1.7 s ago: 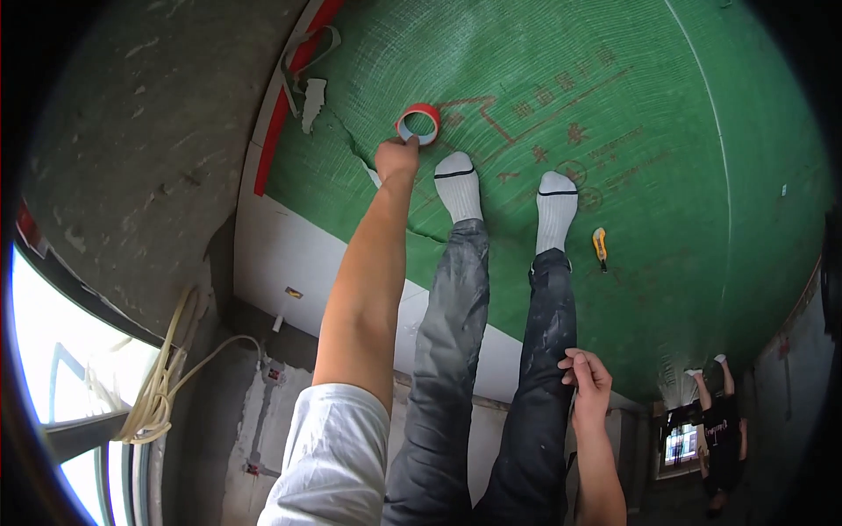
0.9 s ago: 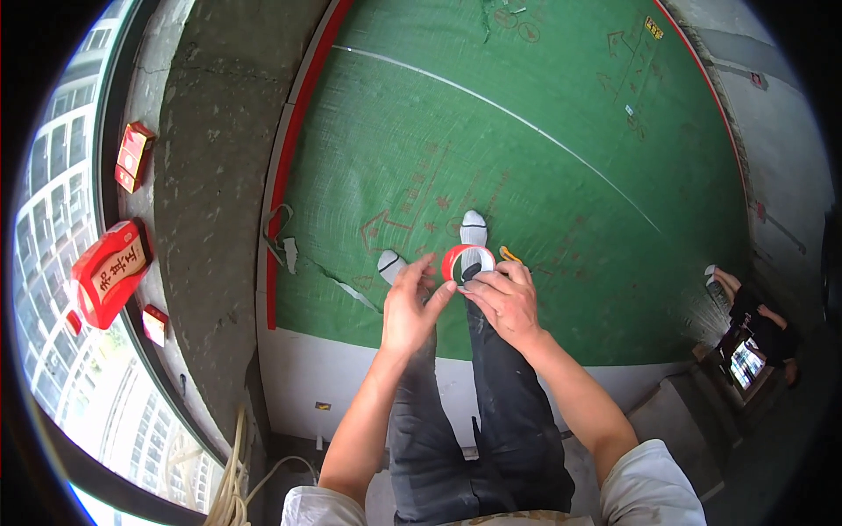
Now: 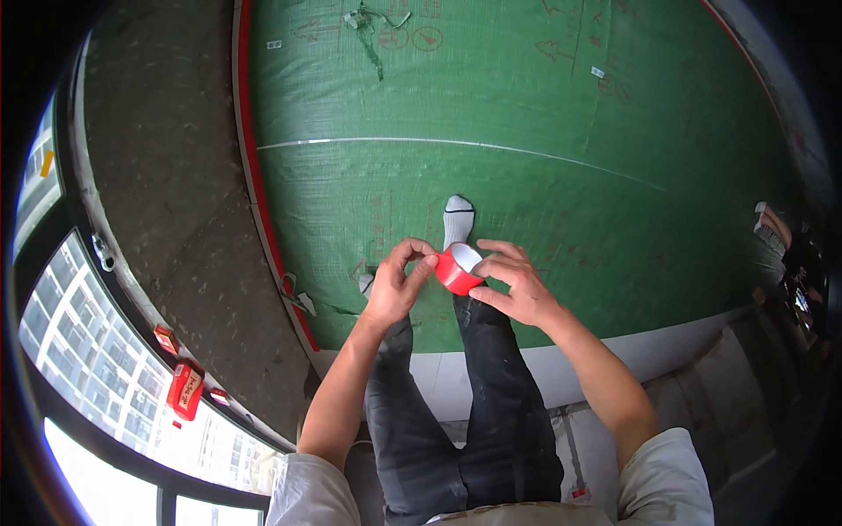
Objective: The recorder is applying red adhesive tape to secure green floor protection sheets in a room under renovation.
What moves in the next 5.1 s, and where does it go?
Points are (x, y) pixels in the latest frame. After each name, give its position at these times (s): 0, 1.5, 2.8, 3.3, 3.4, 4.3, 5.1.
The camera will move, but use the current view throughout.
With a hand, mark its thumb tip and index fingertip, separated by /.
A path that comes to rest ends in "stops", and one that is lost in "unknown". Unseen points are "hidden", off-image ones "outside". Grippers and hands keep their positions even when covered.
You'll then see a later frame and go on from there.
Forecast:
nearly used-up red tape roll: (459, 268) (496, 215) (362, 167) (358, 155) (358, 154) (361, 147) (434, 141)
left hand: (435, 262)/(432, 259) (393, 200)/(387, 203) (263, 163)/(262, 163) (259, 156)/(257, 155) (259, 155)/(257, 155) (259, 152)/(254, 150) (255, 154)/(253, 148)
right hand: (471, 295)/(477, 278) (480, 225)/(493, 218) (358, 179)/(359, 168) (344, 167)/(347, 158) (344, 165)/(346, 156) (344, 161)/(349, 152) (404, 157)/(420, 149)

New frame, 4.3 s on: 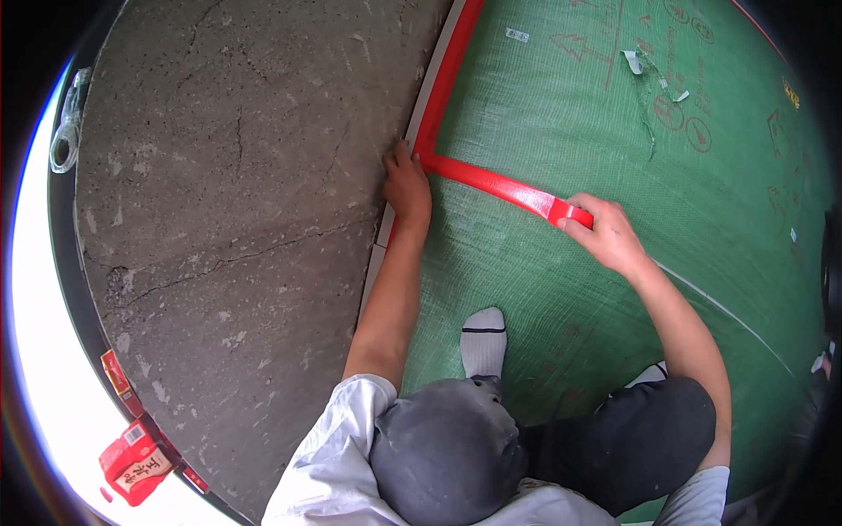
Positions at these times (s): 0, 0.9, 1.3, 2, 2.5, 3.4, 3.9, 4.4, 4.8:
nearly used-up red tape roll: (572, 216) (657, 250) (707, 276) (680, 277) (693, 286) (674, 286) (670, 282) (709, 320) (783, 374)
left hand: (413, 152)/(406, 146) (401, 155)/(401, 146) (396, 146)/(392, 137) (398, 154)/(392, 148) (604, 278)/(599, 219) (632, 311)/(655, 265) (629, 317)/(646, 268) (611, 329)/(634, 264) (594, 316)/(625, 255)
right hand: (564, 224)/(570, 213) (636, 256)/(653, 253) (693, 271)/(708, 279) (673, 275)/(686, 284) (681, 281)/(693, 290) (670, 282)/(674, 290) (661, 278)/(653, 288) (706, 327)/(703, 330) (776, 378)/(778, 373)

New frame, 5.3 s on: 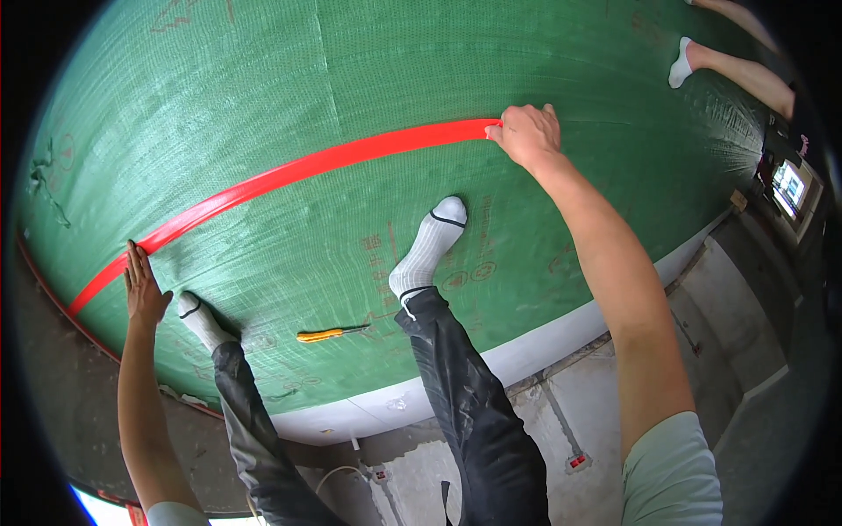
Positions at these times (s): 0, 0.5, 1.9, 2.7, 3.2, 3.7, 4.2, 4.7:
nearly used-up red tape roll: (509, 128) (498, 123) (549, 119) (480, 123) (548, 137) (644, 129) (633, 125) (633, 125)
left hand: (162, 294)/(135, 244) (200, 230)/(160, 225) (223, 191)/(178, 195) (455, 192)/(424, 119) (418, 200)/(390, 127) (403, 198)/(381, 125) (411, 194)/(390, 126) (565, 141)/(542, 110)
right hand: (490, 130)/(509, 133) (489, 128)/(499, 128) (535, 122)/(550, 120) (466, 138)/(462, 134) (544, 148)/(544, 139) (636, 135)/(640, 133) (627, 126)/(632, 127) (629, 126)/(633, 127)

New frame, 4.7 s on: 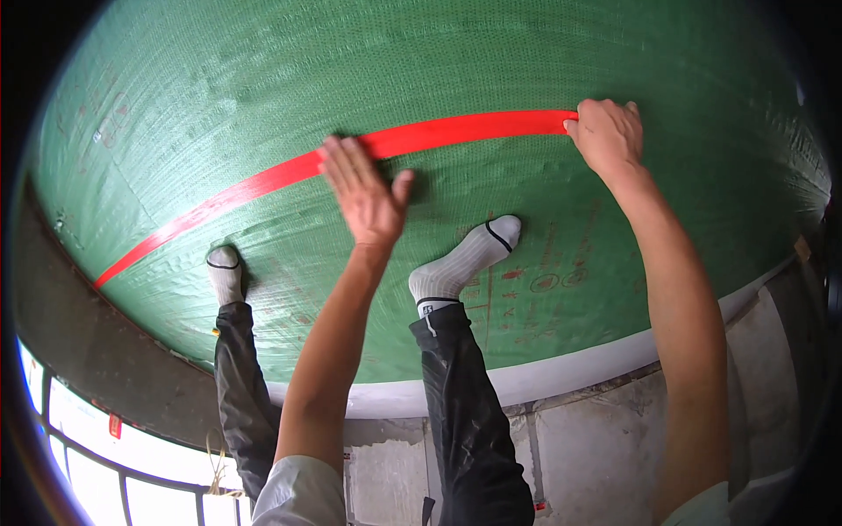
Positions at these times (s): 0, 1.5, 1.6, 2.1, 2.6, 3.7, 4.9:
nearly used-up red tape roll: (583, 121) (668, 158) (696, 169) (750, 174) (725, 146) (720, 140) (762, 168)
left hand: (411, 168)/(343, 138) (505, 160)/(505, 106) (494, 173)/(492, 112) (498, 187)/(471, 117) (474, 183)/(454, 113) (718, 162)/(711, 134) (687, 180)/(702, 133)
right hand: (573, 123)/(584, 125) (659, 166)/(666, 162) (688, 175)/(693, 168) (743, 171)/(748, 172) (720, 147)/(724, 150) (719, 138)/(718, 139) (761, 182)/(762, 172)

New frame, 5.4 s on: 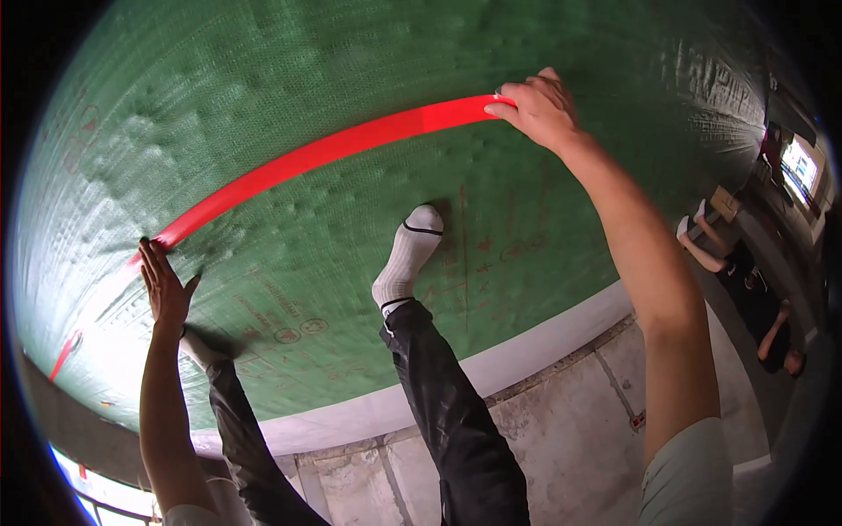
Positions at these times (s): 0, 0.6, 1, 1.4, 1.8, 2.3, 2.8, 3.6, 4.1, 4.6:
nearly used-up red tape roll: (508, 101) (503, 103) (502, 102) (489, 101) (470, 109) (489, 132) (471, 157) (501, 248) (467, 313) (466, 312)
right hand: (487, 108)/(507, 105) (482, 109)/(502, 110) (479, 108)/(496, 108) (475, 103)/(492, 107) (485, 106)/(481, 110) (474, 133)/(491, 140) (459, 155)/(472, 166) (476, 255)/(487, 261) (463, 298)/(471, 314) (475, 289)/(485, 302)

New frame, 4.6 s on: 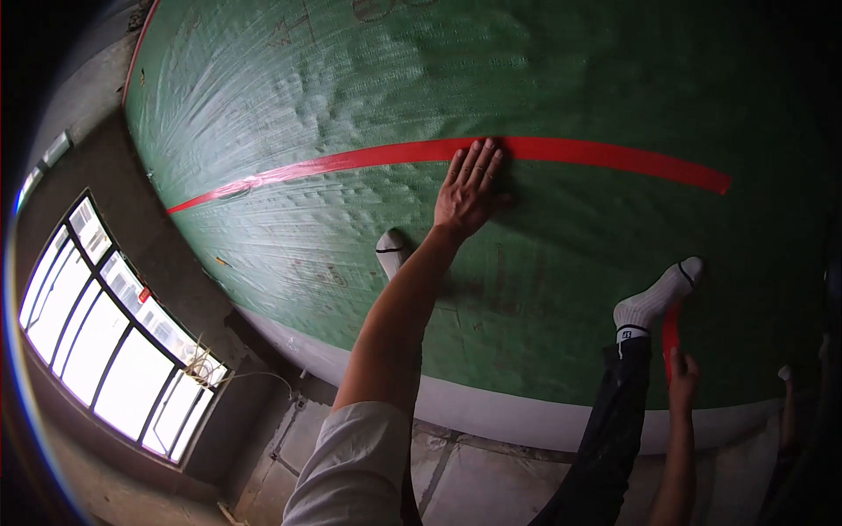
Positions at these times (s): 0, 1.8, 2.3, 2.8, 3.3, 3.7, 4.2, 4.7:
left hand: (508, 197)/(498, 149) (368, 428)/(383, 400) (582, 392)/(571, 341) (637, 484)/(629, 446) (698, 470)/(691, 447) (760, 415)/(756, 397) unknown
right hand: (675, 348)/(671, 364) (695, 479)/(686, 474) (589, 485)/(596, 473) (645, 462)/(641, 465) (687, 485)/(686, 479) (642, 503)/(641, 498) (719, 495)/(718, 487) (729, 467)/(727, 475)

